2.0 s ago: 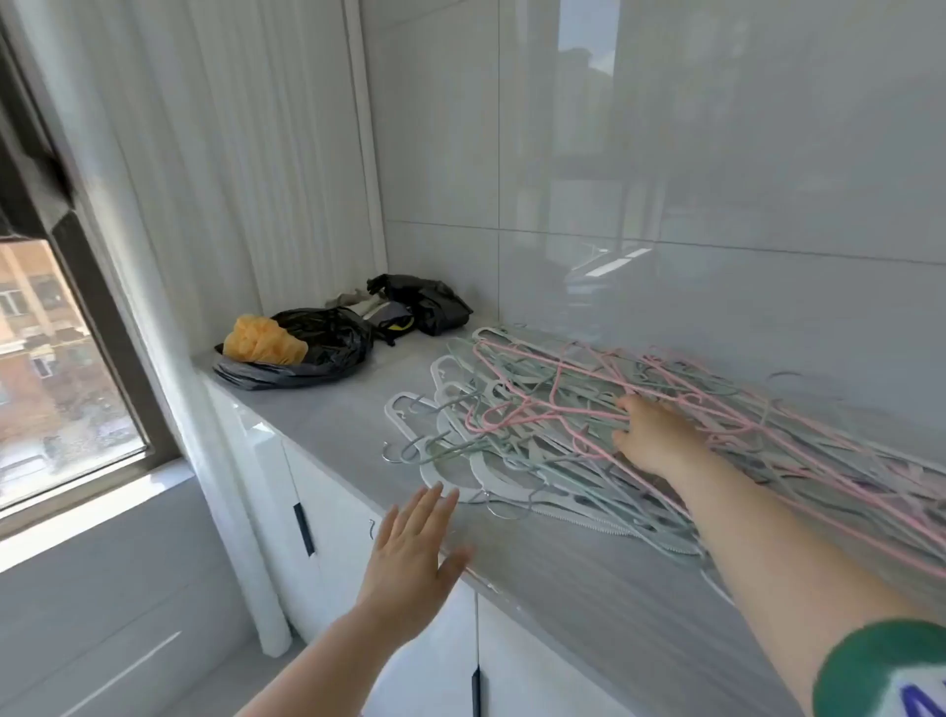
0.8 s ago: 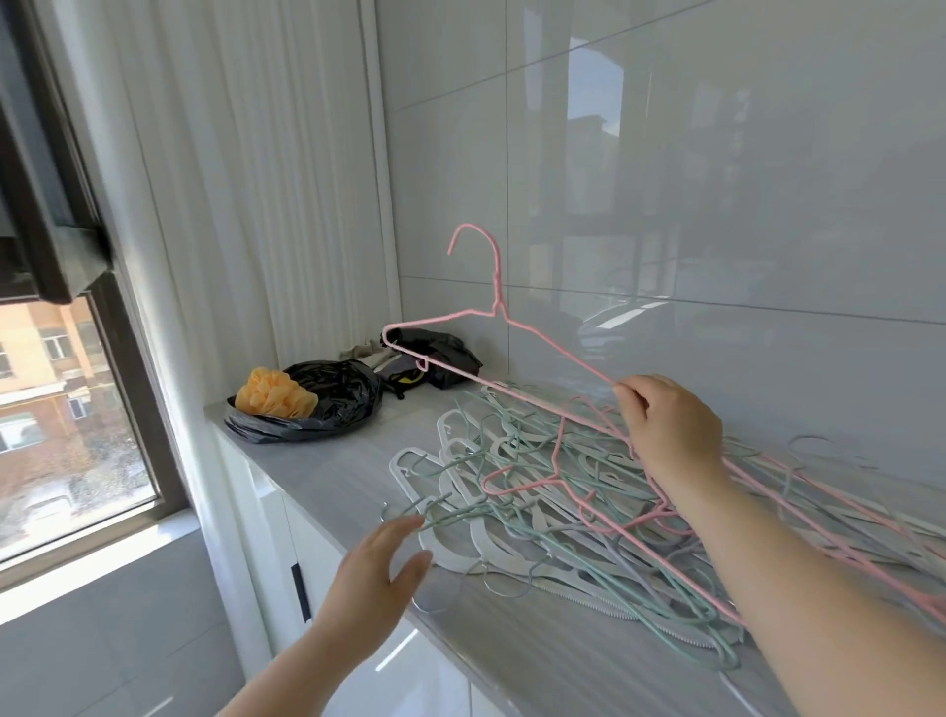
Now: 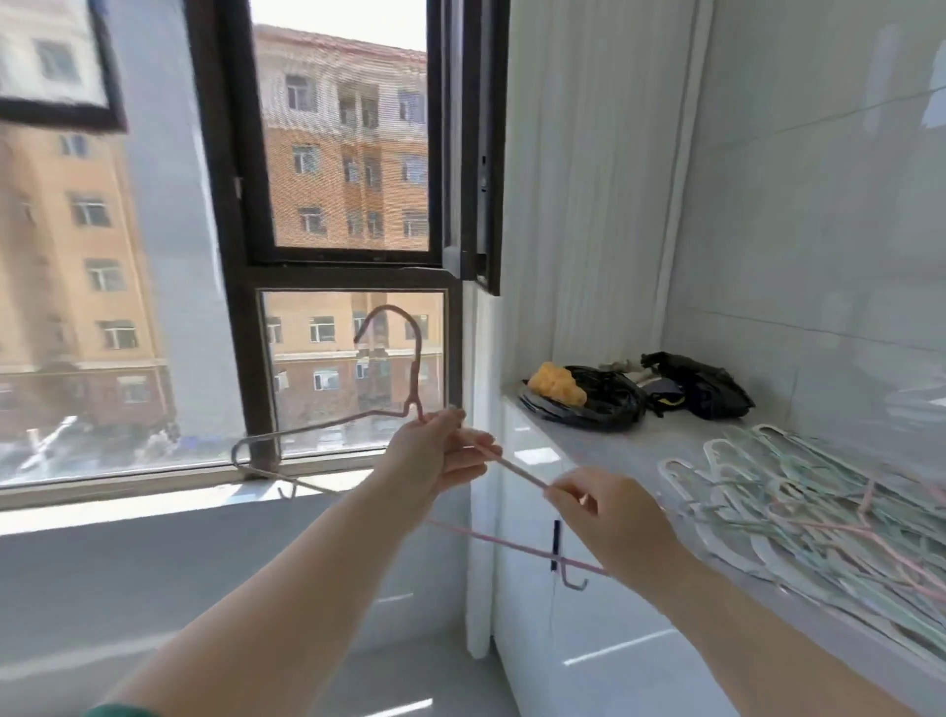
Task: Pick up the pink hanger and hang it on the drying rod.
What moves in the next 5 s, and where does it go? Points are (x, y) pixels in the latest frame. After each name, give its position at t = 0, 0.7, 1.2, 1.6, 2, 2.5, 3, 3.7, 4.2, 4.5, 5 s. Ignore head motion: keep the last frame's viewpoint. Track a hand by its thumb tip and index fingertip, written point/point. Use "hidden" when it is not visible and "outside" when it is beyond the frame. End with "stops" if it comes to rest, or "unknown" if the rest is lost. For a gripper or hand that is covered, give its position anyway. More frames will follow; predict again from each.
right hand: (545, 475)/(540, 485) outside unknown

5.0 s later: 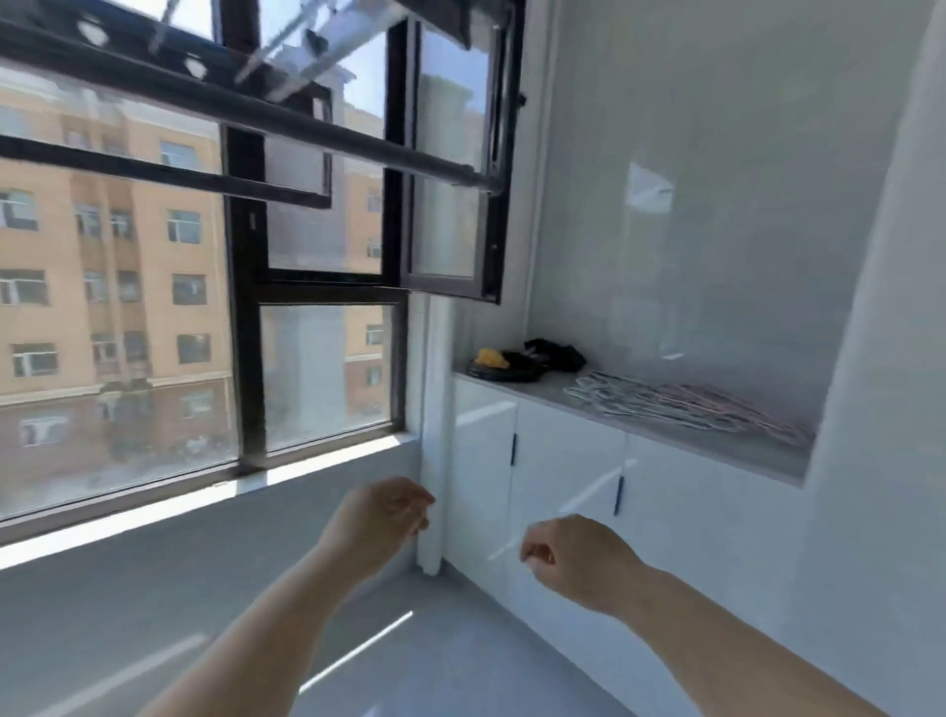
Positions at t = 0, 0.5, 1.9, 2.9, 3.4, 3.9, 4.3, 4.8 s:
pink hanger: hidden (695, 393) (684, 385) (678, 385) (673, 345) (582, 342) (477, 403) outside
left hand: (415, 504)/(432, 509) (615, 490)/(631, 491) (668, 413)/(644, 416) (664, 413)/(646, 415) (667, 407)/(643, 414) (596, 351)/(601, 350) (500, 386)/(513, 388) (199, 665)/(231, 637)
right hand: (527, 546)/(515, 549) (771, 546)/(756, 551) (698, 405)/(698, 408) (704, 412)/(712, 398) (691, 382)/(699, 367) (629, 378)/(618, 360) (539, 436)/(511, 412) (286, 564)/(219, 513)

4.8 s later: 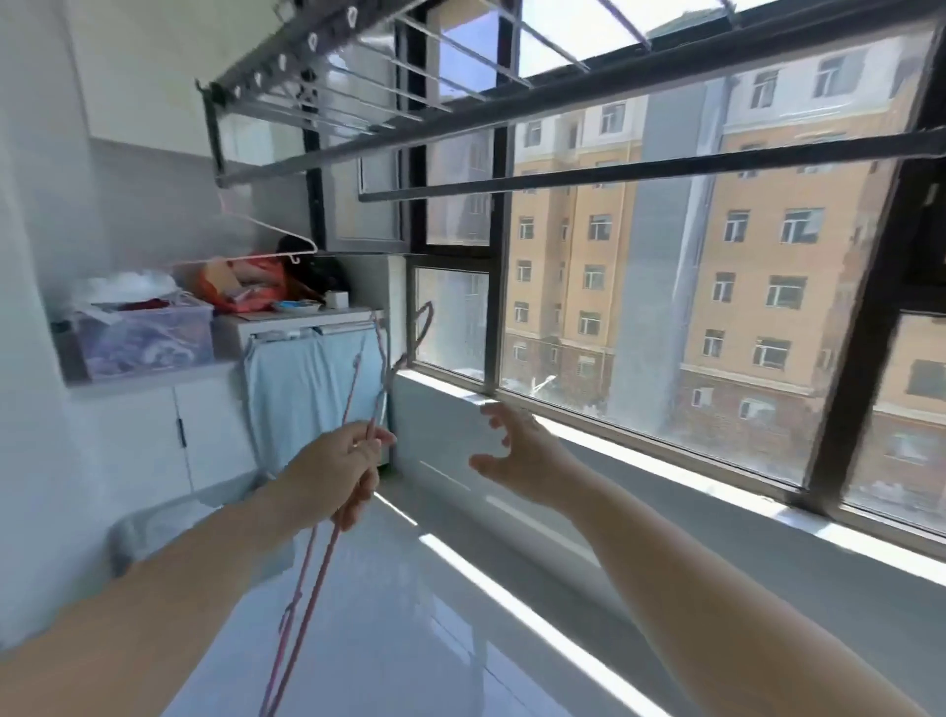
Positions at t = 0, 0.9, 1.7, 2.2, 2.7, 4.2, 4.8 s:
pink hanger: (337, 480) (224, 275) (186, 217) (196, 218) (208, 217) (182, 226) hidden
left hand: (371, 438)/(395, 446) (181, 254)/(195, 259) (162, 207)/(167, 222) (177, 213)/(185, 224) (189, 209)/(199, 220) (222, 224)/(229, 225) (478, 354)/(465, 357)
right hand: (466, 453)/(472, 400) (261, 243)/(263, 235) (263, 171)/(259, 157) (278, 183)/(274, 162) (297, 193)/(285, 169) (316, 236)/(299, 209) (498, 375)/(521, 376)

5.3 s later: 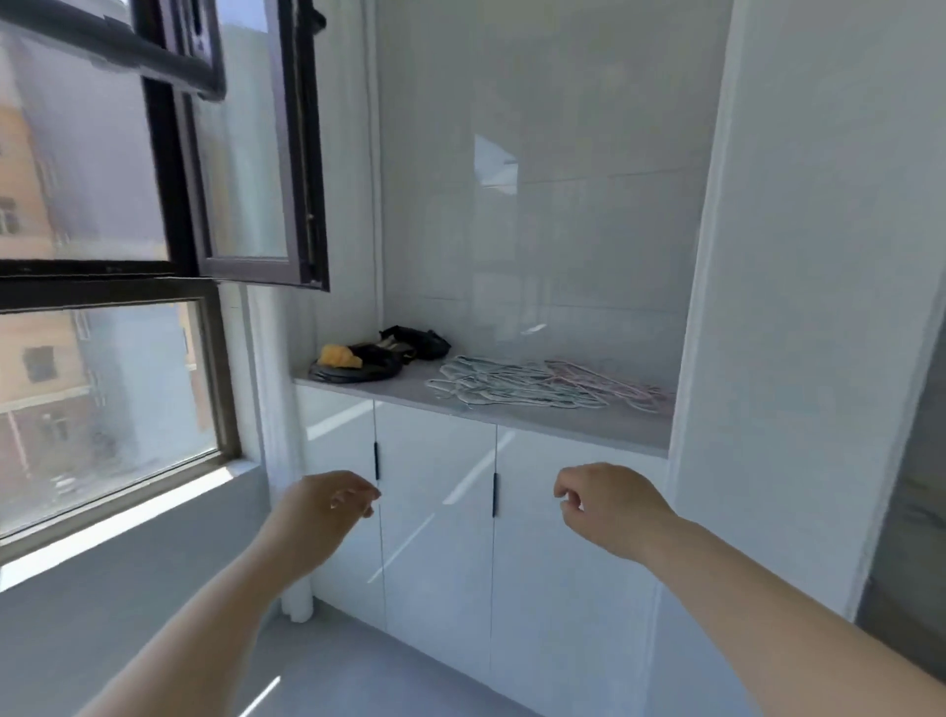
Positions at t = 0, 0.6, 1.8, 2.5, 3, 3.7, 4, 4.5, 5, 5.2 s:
pink hanger: (588, 381) (588, 381) (586, 374) (576, 351) (533, 357) (235, 557) hidden hidden hidden hidden
left hand: (364, 489)/(381, 499) (519, 423)/(521, 418) (546, 378)/(545, 381) (525, 347)/(518, 355) (476, 349)/(475, 355) (170, 565)/(160, 488) unknown
right hand: (562, 486)/(549, 484) (612, 425)/(609, 415) (594, 424)/(594, 436) (605, 412)/(599, 411) (550, 358)/(544, 340) (234, 479)/(229, 486) outside unknown

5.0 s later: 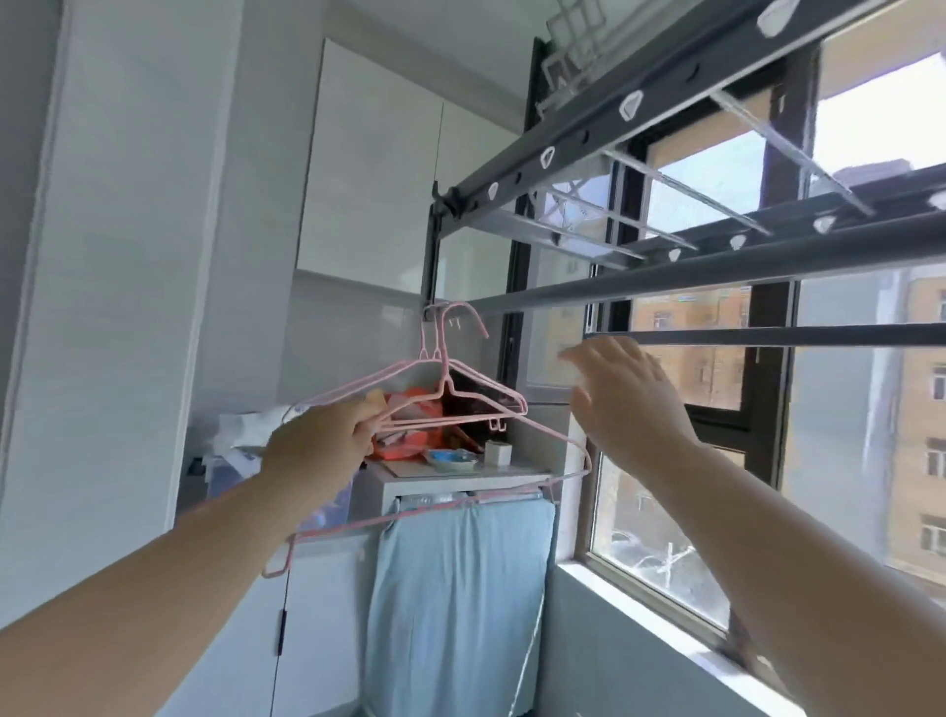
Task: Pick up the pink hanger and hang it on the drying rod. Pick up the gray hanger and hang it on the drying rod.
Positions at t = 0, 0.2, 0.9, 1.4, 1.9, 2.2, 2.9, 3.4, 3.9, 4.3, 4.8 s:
pink hanger: (440, 451) (415, 392) (412, 379) (401, 380) (460, 419) stops
left hand: (374, 404)/(383, 405) (371, 363)/(380, 374) (401, 360)/(412, 362) (407, 364)/(414, 357) (496, 414)/(511, 412) outside unknown
right hand: (573, 371)/(550, 335) (536, 313)/(521, 280) (541, 304)/(534, 279) (551, 320)/(545, 279) (645, 420)/(638, 381) outside unknown

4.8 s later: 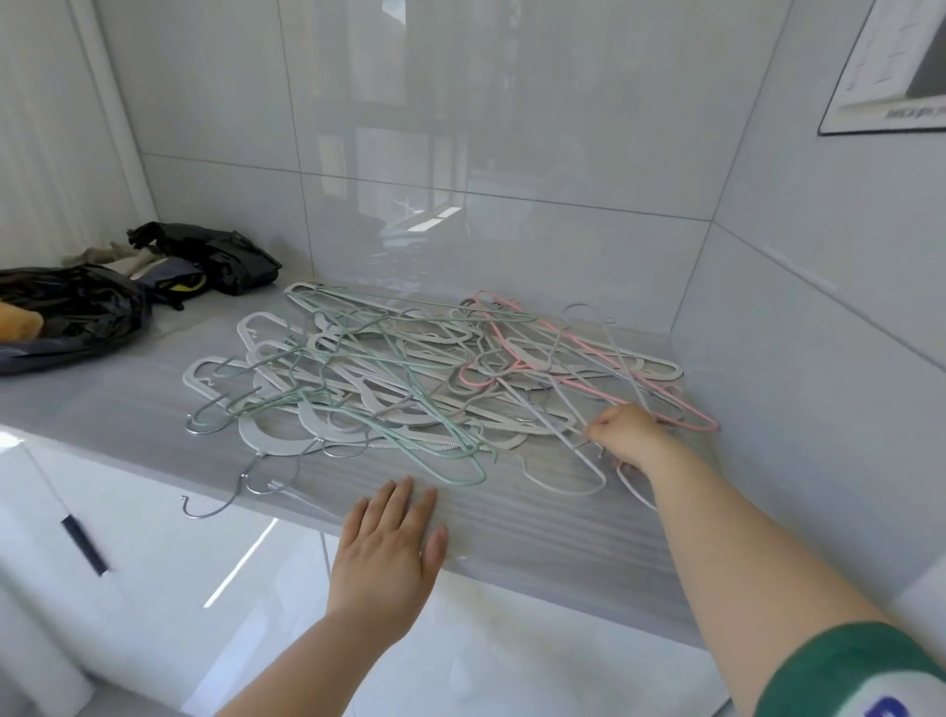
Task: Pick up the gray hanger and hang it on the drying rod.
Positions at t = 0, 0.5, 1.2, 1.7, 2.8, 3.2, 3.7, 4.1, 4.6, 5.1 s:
gray hanger: (621, 429) (608, 364) (416, 346) hidden hidden hidden hidden hidden hidden hidden
left hand: (441, 518)/(428, 563) (450, 554)/(437, 476) (401, 341)/(381, 320) unknown
right hand: (583, 427)/(581, 437) (619, 357)/(612, 387) (457, 420)/(445, 426) unknown

